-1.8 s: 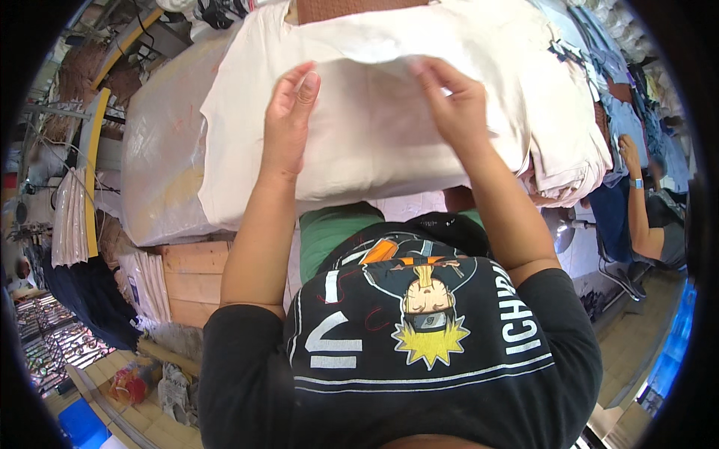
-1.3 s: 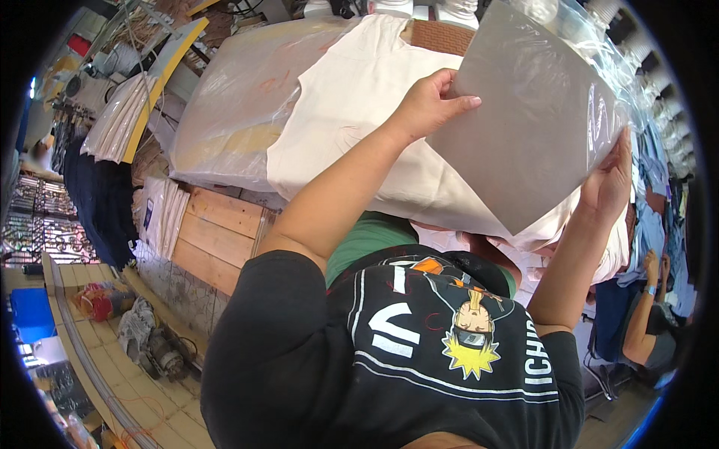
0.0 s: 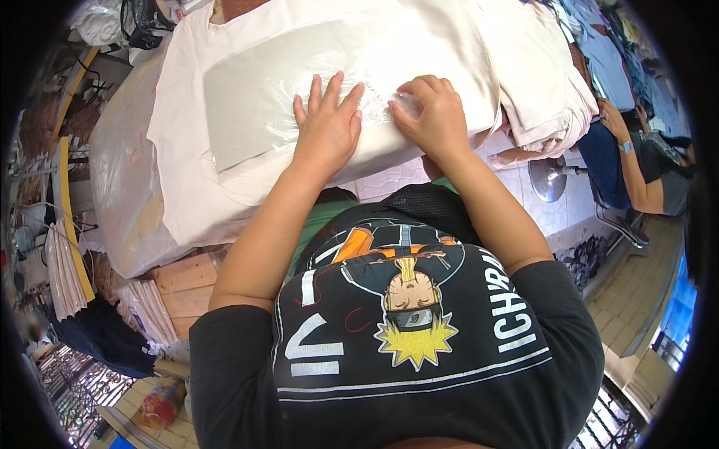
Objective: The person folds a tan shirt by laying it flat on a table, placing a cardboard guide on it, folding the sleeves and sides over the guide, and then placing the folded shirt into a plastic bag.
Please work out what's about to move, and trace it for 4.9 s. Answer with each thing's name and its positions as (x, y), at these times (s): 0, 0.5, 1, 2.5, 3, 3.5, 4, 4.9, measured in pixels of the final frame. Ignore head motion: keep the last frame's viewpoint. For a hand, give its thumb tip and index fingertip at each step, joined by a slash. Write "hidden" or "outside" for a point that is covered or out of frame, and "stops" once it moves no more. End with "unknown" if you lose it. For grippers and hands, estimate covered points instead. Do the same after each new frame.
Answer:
white and grey cardboard guide: (286, 95) (287, 96) (292, 89) (282, 122) (284, 123) (285, 125) (288, 123) (285, 127)
clear plastic bag: (309, 95) (312, 95) (322, 84) (311, 111) (343, 104) (328, 105) (350, 93) (347, 100)
left hand: (362, 115)/(359, 87) (381, 106)/(390, 82) (375, 112)/(373, 77) (366, 105)/(340, 69) (381, 120)/(356, 77) (366, 96)/(340, 62) (367, 97)/(343, 65) (364, 81)/(337, 51)
right hand: (398, 109)/(403, 89) (400, 106)/(408, 86) (401, 69)/(405, 71) (408, 108)/(416, 105) (438, 80)/(447, 78) (389, 88)/(403, 82) (430, 38)/(432, 49) (380, 51)/(393, 45)

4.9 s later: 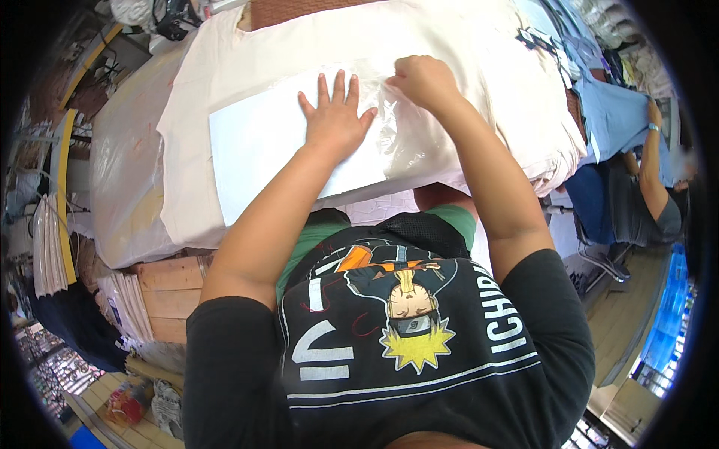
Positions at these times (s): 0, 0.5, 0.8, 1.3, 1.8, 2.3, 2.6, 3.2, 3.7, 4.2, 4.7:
white and grey cardboard guide: (290, 144) (291, 138) (295, 140) (337, 111) (336, 104) (342, 99) stops
clear plastic bag: (354, 126) (387, 117) (355, 123) (340, 108) (99, 133) outside (637, 92) outside outside outside hidden
left hand: (372, 110)/(352, 77) (379, 109)/(359, 84) (376, 106)/(368, 101) (277, 76)/(241, 63) (44, 173)/(49, 155) (487, 108)/(510, 84) (418, 75)/(429, 57) outside outside outside/(167, 2) (191, 10)/(175, 13)
right hand: (391, 82)/(404, 78) (447, 68)/(447, 68) (398, 92)/(391, 90) (400, 81)/(403, 75) (405, 79)/(417, 65) (541, 47)/(530, 27) (642, 93)/(649, 89) outside (416, 34)/(406, 16) (424, 57)/(413, 42) (423, 78)/(434, 80)

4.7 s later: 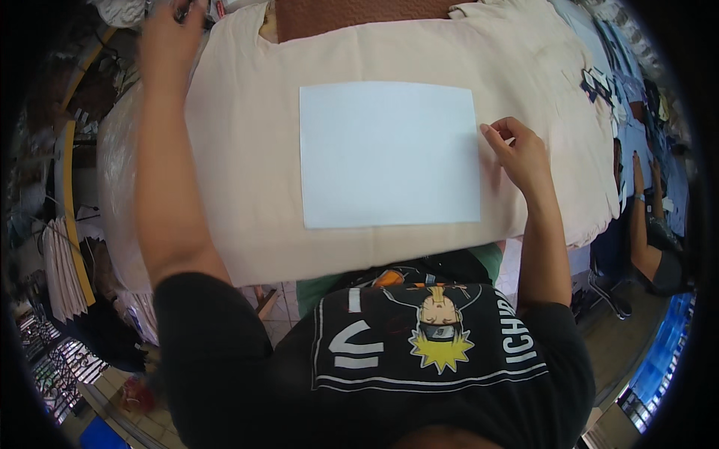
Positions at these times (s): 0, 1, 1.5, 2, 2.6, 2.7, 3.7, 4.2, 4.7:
white and grey cardboard guide: (390, 154) (273, 196) (282, 198) (282, 198) (282, 198) (282, 198) (257, 196) (274, 182) (269, 188)
tan long-sleeved shirt: (388, 146) (388, 146) (370, 140) (366, 149) (342, 161) stops
left hand: (202, 10)/(182, 11) (220, 212)/(213, 195) (174, 131)/(173, 130) (198, 78)/(189, 84) (153, 189)/(152, 185) (157, 205)/(157, 201) (208, 254)/(223, 263) (235, 233)/(216, 214) unknown
right hand: (485, 132)/(494, 132) (381, 175)/(384, 141) (411, 81)/(413, 60) (395, 21)/(402, 17) (389, 136)/(393, 133) (387, 153)/(392, 148) (349, 152)/(356, 151) (342, 156)/(352, 160) (339, 150)/(356, 164)

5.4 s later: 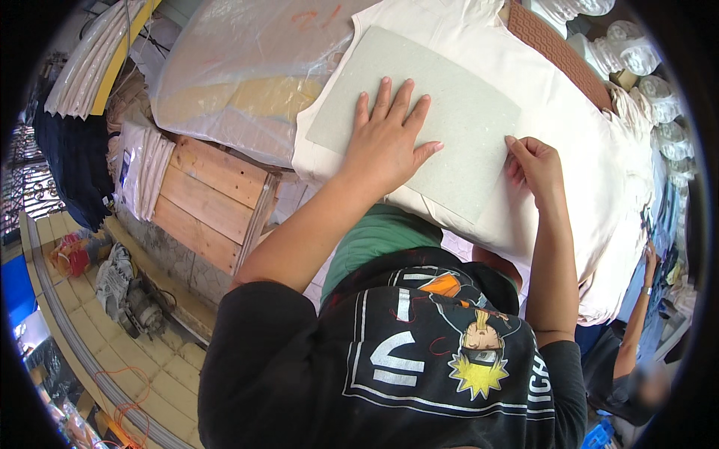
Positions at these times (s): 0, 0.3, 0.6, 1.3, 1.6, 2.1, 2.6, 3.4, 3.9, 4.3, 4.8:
right hand: (509, 137)/(510, 157) (508, 136)/(511, 153) (510, 136)/(513, 150) (507, 139)/(511, 147) (507, 137)/(510, 145) (556, 165)/(553, 173) (585, 262)/(581, 260) (486, 172)/(508, 139) (485, 173)/(511, 137) (500, 184)/(525, 151) (528, 280)/(537, 271)

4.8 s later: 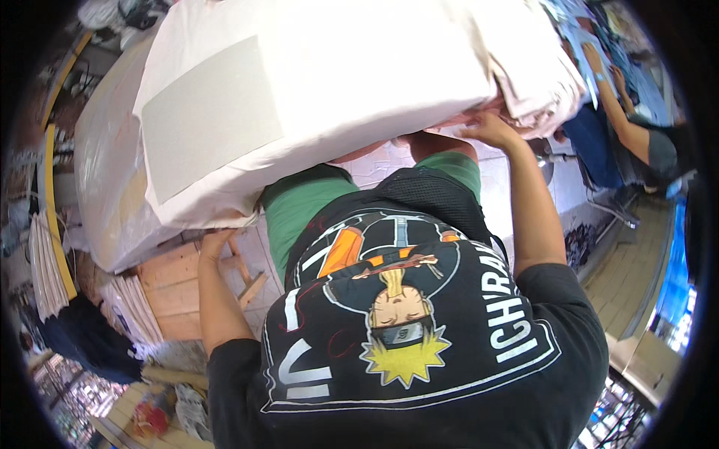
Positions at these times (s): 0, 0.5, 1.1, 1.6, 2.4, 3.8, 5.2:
tan long-sleeved shirt: (309, 73) (303, 70) (309, 96) (290, 67) (306, 59) (331, 64) (293, 65)
left hand: (237, 224)/(232, 216) (227, 233)/(229, 224) (207, 299)/(213, 282) (69, 202)/(90, 181) (211, 76)/(204, 57) (243, 63)/(247, 36) (445, 87)/(445, 54)
right hand: (458, 134)/(465, 119) (479, 120)/(469, 120) (515, 140)/(505, 137) (534, 40)/(516, 34) (478, 34)/(480, 23) (446, 15)/outside (454, 23)/(448, 9)

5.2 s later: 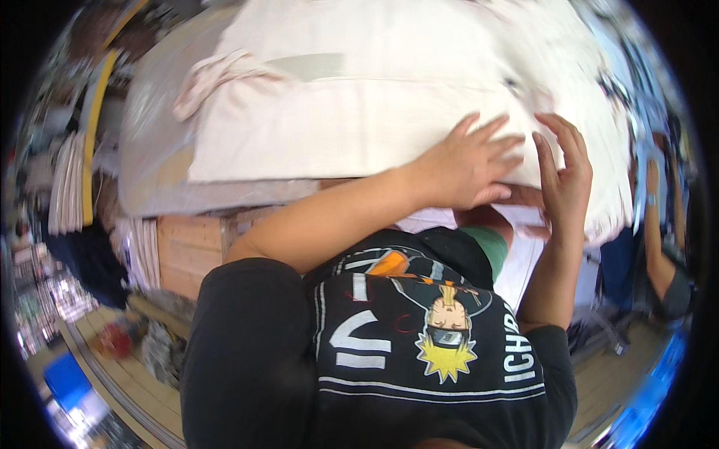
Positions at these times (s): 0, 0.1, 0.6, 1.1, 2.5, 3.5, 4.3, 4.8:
tan long-sleeved shirt: (371, 95) (351, 93) (306, 92) (294, 93) (304, 85) (319, 95) (326, 104) (356, 99)
left hand: (503, 195)/(518, 161) (449, 194)/(460, 161) (269, 132)/(255, 108) (260, 131)/(244, 102) (175, 35)/(173, 31) (214, 10)/(201, 3) (236, 128)/(236, 116) (241, 87)/(238, 74)
right hand: (541, 137)/(542, 119) (500, 116)/(498, 97) (209, 101)/(199, 95) outside/(214, 5) outside outside (363, 40)/(359, 44) (399, 90)/(406, 75)

